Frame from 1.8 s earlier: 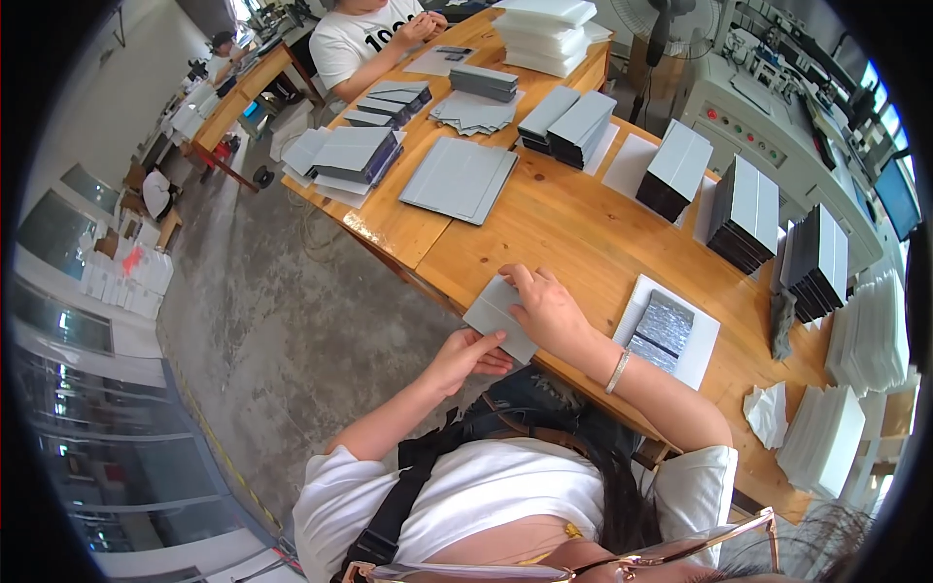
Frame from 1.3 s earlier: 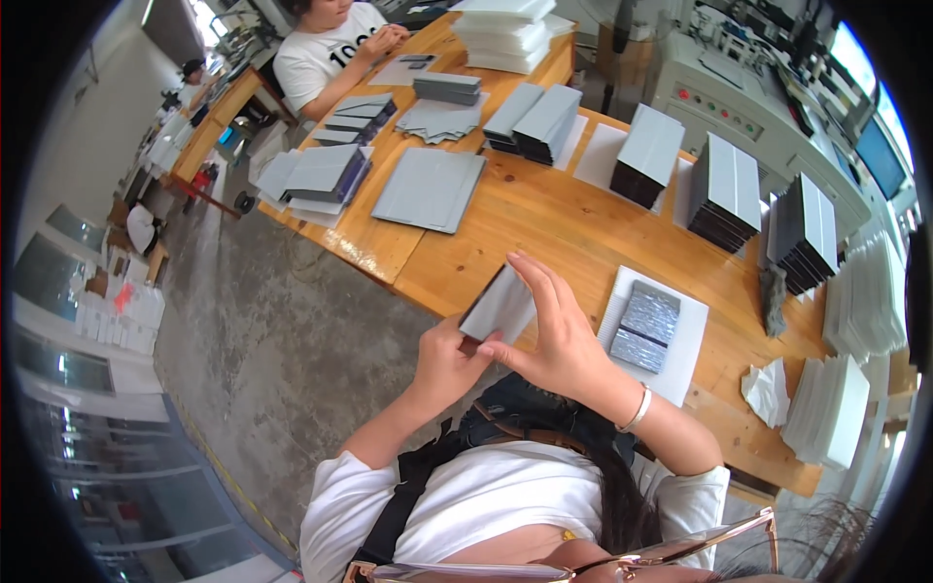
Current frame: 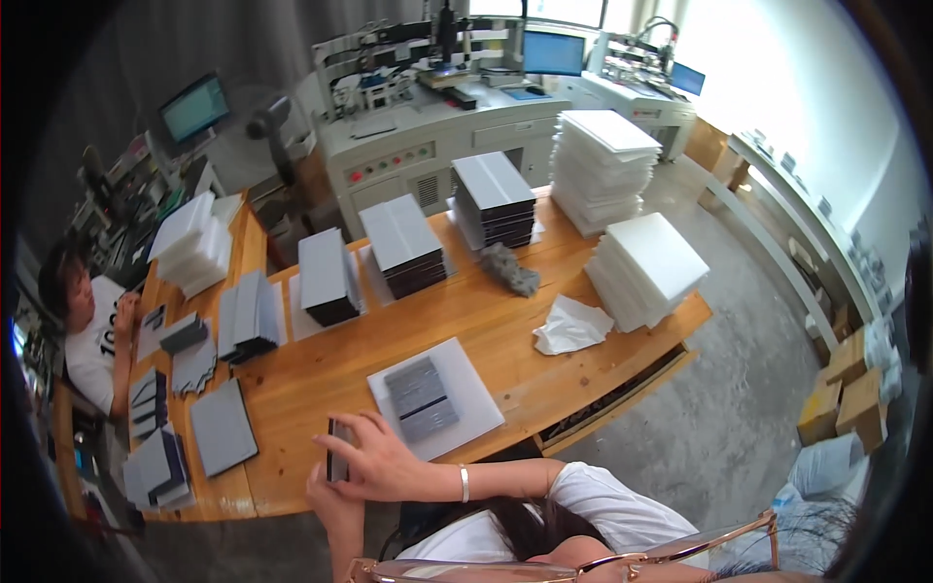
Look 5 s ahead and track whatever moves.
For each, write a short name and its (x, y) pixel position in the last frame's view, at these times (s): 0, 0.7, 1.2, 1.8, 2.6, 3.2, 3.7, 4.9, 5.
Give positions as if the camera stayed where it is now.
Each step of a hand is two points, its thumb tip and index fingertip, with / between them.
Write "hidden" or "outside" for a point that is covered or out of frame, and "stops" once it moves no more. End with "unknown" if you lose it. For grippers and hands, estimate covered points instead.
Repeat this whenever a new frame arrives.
bunch of gray solar cell wafers: (338, 449) (336, 451) (320, 435) (345, 432) (349, 430) (321, 431) (325, 433) (339, 430) (340, 430)
narrow bundle of solar cell strips: hidden hidden hidden hidden hidden (416, 407) (442, 436) stops
left hand: (357, 464)/(342, 464) (358, 460)/(337, 457) (349, 447)/(337, 433) (382, 443)/(373, 430) (385, 440)/(375, 429) (363, 440)/(354, 436) (365, 442)/(356, 438) (377, 440)/(368, 432) (377, 440)/(368, 431)
right hand: (340, 481)/(319, 434) (335, 482)/(319, 433) (384, 441)/(379, 394) (394, 440)/(393, 429) (398, 440)/(393, 430) (429, 425)/(426, 406) (466, 433)/(455, 423) (454, 435)/(451, 429) (456, 435)/(451, 429)

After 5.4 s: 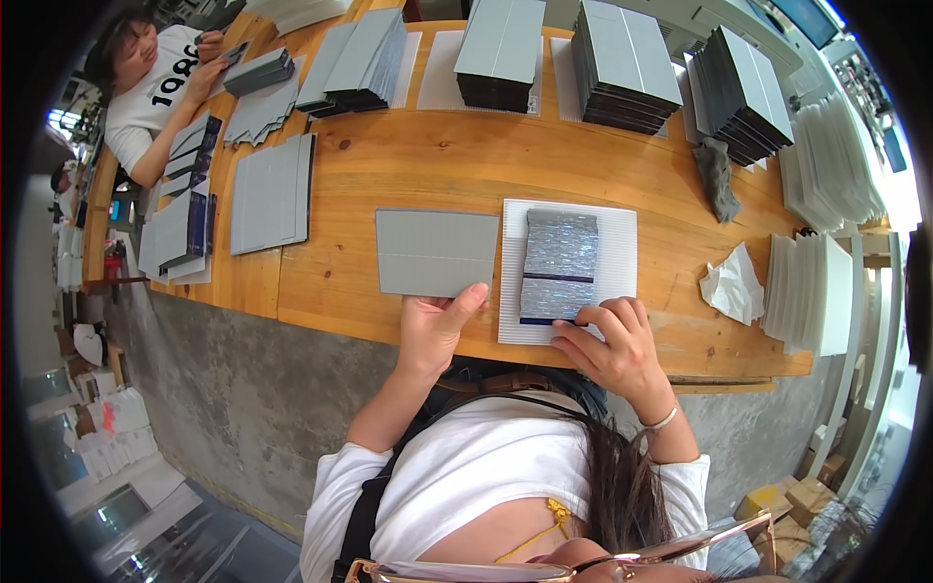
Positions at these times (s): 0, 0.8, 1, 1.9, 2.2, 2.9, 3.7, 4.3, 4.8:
bunch of gray solar cell wafers: (436, 254) (456, 259) (466, 267) (433, 248) (382, 247) (391, 242) (387, 244) (395, 252) (372, 282)
left hand: (480, 289)/(473, 271) (508, 296)/(500, 274) (520, 300)/(512, 271) (480, 278)/(473, 256) (428, 269)/(417, 252) (436, 262)/(421, 240) (434, 255)/(427, 245) (437, 266)/(429, 251) (416, 277)/(413, 275)
right hand: (567, 343)/(564, 329) (565, 326)/(573, 305) (569, 335)/(600, 270) (632, 326)/(625, 290) (716, 552)/(649, 547) (502, 133)/(457, 102) (374, 100)/(336, 78) (440, 160)/(427, 167) (283, 167)/(243, 186)

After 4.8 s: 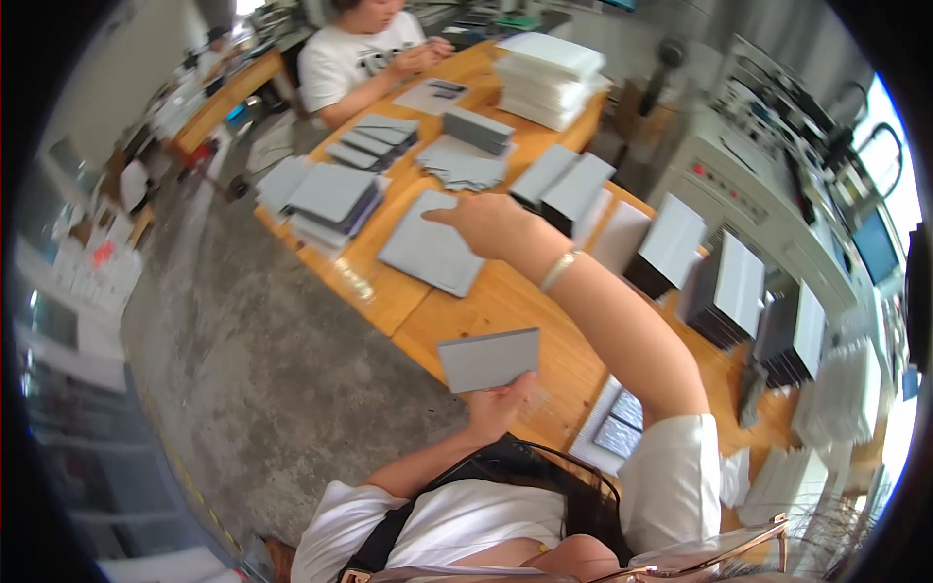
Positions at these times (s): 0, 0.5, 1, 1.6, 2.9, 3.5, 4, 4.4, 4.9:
bunch of gray solar cell wafers: (490, 360) (491, 361) (488, 357) (497, 363) (557, 341) (552, 341) (558, 346) stops
left hand: (525, 376)/(526, 374) (529, 380)/(528, 375) (525, 373)/(525, 370) (533, 376)/(533, 375) (536, 366)/(541, 346) (537, 364)/(530, 356) (541, 363)/(535, 355) (541, 368)/(538, 358) (547, 370)/(543, 357)
right hand: (478, 229)/(432, 214) (757, 304)/(749, 284) (810, 320)/(813, 307) (509, 276)/(488, 254) (535, 374)/(565, 312) (827, 452)/(788, 290) (776, 320)/(812, 283) (511, 184)/(489, 187) (591, 326)/(627, 265)

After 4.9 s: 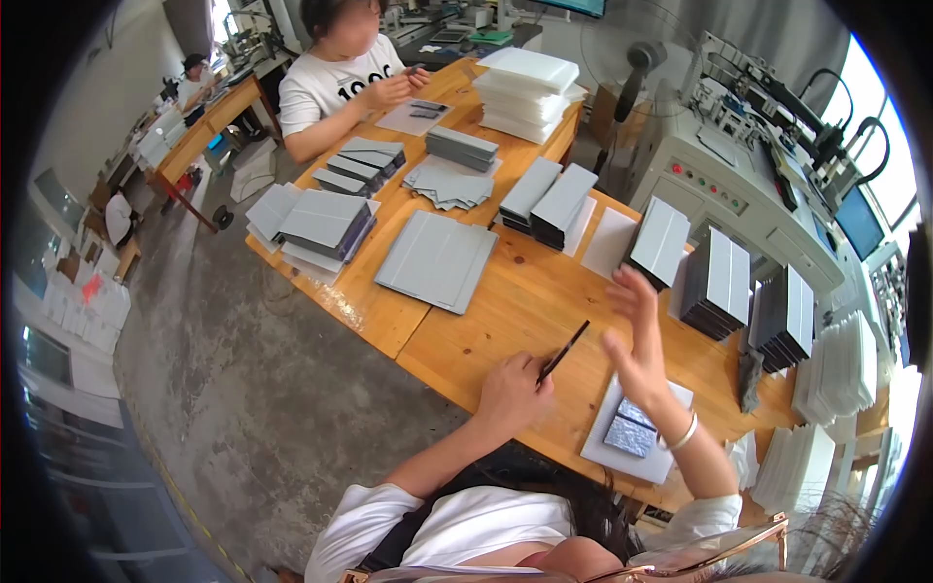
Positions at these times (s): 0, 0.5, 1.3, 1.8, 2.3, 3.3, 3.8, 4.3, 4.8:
bunch of gray solar cell wafers: (563, 351) (572, 375) (542, 361) (538, 359) (544, 362) (520, 357) (520, 356) (519, 355) (526, 359)
white ribbed plastic sheet: (828, 466) (828, 466) (820, 465) (704, 425) (756, 448) (610, 391) (610, 393) (672, 420) (638, 421)
left hand: (549, 378)/(545, 366) (554, 397)/(558, 378) (542, 383)/(534, 374) (550, 386)/(547, 376) (562, 391)/(561, 383) (540, 384)/(536, 372) unknown
right hand: (591, 330)/(620, 269) (556, 399)/(592, 353) (793, 472)/(812, 463) (676, 477)/(677, 456) (719, 494)/(734, 497) (585, 457)/(595, 470) (582, 459)/(596, 470) (626, 470)/(633, 478) (625, 471)/(612, 445)

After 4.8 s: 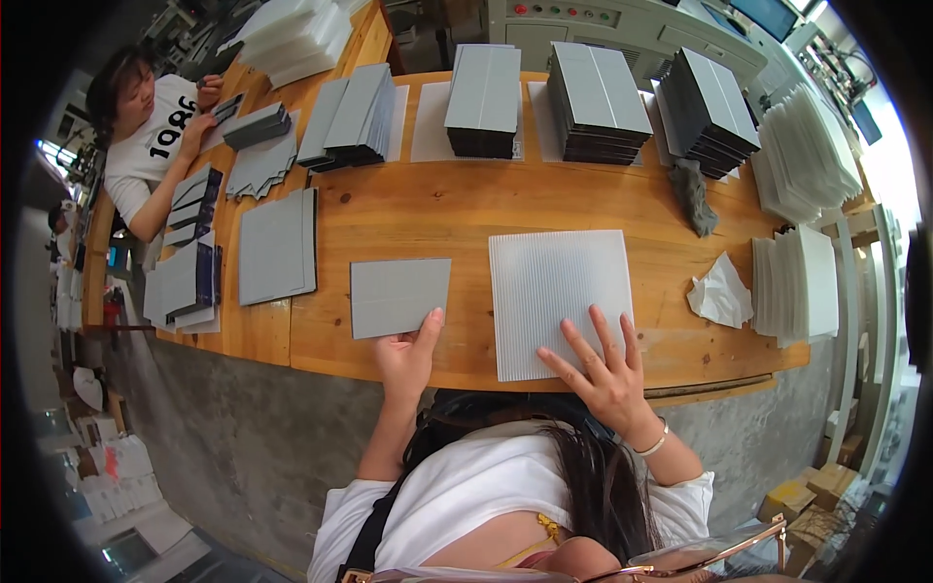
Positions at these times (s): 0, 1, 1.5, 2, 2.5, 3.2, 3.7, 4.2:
bunch of gray solar cell wafers: (399, 297) (442, 284) (443, 265) (417, 269) (478, 318) (466, 290) (479, 283) (484, 286)
left hand: (435, 311)/(429, 303) (446, 303)/(437, 292) (441, 302)/(436, 283) (441, 300)/(433, 291) (502, 353)/(498, 334) (502, 325)/(495, 298) (519, 314)/(515, 292) (525, 316)/(518, 289)
right hand: (578, 364)/(543, 345) (467, 347)/(445, 253) (439, 309)/(428, 245) (552, 281)/(558, 209) (606, 334)/(644, 281) (574, 338)/(581, 302) (534, 318)/(534, 302) (539, 311)/(537, 294)

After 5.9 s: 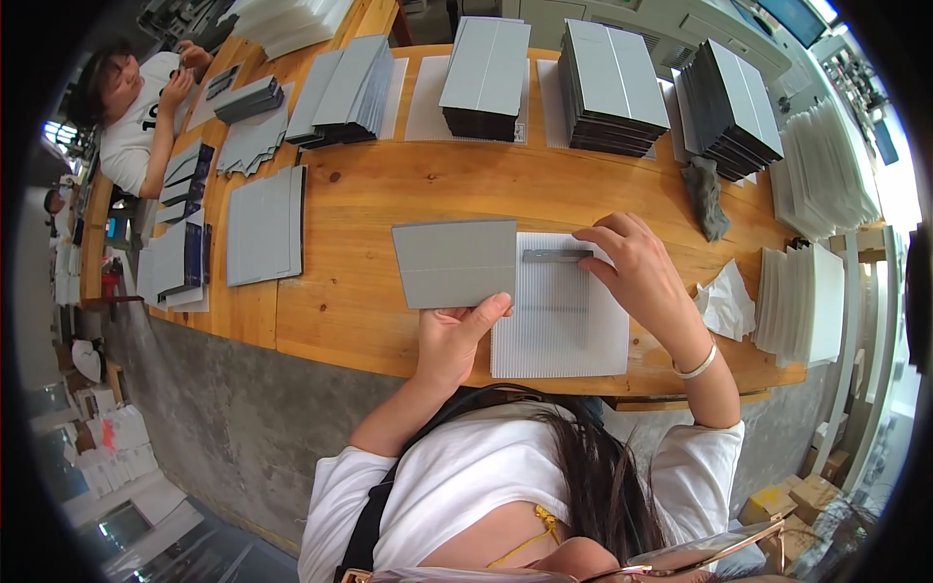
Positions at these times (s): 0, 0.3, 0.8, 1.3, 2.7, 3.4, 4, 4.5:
bunch of gray solar cell wafers: (456, 264) (477, 271) (482, 273) (448, 261) (480, 271) (456, 263) (484, 276) (494, 284)
left hand: (499, 301)/(492, 278) (518, 311)/(512, 280) (516, 313)/(513, 284) (491, 299)/(483, 279) (512, 310)/(509, 283) (491, 299)/(483, 277) (514, 314)/(512, 285) (518, 318)/(516, 292)
right hand: (587, 257)/(584, 241) (535, 312)/(533, 282) (538, 314)/(536, 298) (594, 281)/(593, 267) (538, 315)/(535, 294) (588, 281)/(586, 259) (531, 317)/(531, 298) (542, 322)/(537, 304)

